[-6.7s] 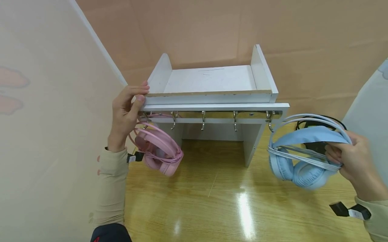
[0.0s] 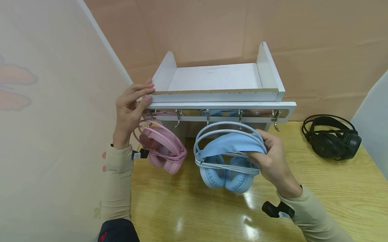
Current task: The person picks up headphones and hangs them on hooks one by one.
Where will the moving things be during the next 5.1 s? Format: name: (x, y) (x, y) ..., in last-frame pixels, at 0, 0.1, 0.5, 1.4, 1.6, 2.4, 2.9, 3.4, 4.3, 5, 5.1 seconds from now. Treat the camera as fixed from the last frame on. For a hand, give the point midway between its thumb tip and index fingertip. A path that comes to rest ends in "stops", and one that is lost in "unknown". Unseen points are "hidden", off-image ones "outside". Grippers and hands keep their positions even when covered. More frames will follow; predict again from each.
light blue headphones: (229, 159) (227, 160) (224, 159) (220, 159) (219, 159) (217, 157) (215, 156) (212, 153) (209, 149) stops
right hand: (249, 149) (247, 149) (242, 148) (235, 148) (234, 148) (231, 147) (229, 148) (227, 147) (221, 149) (222, 147) (222, 146)

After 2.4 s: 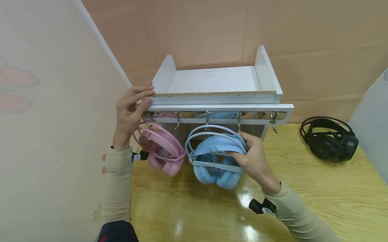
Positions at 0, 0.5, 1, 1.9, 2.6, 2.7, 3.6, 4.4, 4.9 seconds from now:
light blue headphones: (216, 159) (214, 158) (211, 155) (208, 150) stops
right hand: (230, 148) (228, 149) (226, 148) (220, 151) (222, 148) (222, 148) (233, 153) (260, 152) (282, 149)

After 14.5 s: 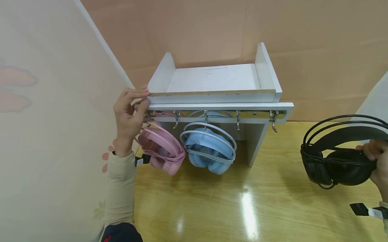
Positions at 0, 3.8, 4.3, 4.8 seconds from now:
black headphones: (343, 153) hidden (286, 156) (281, 156)

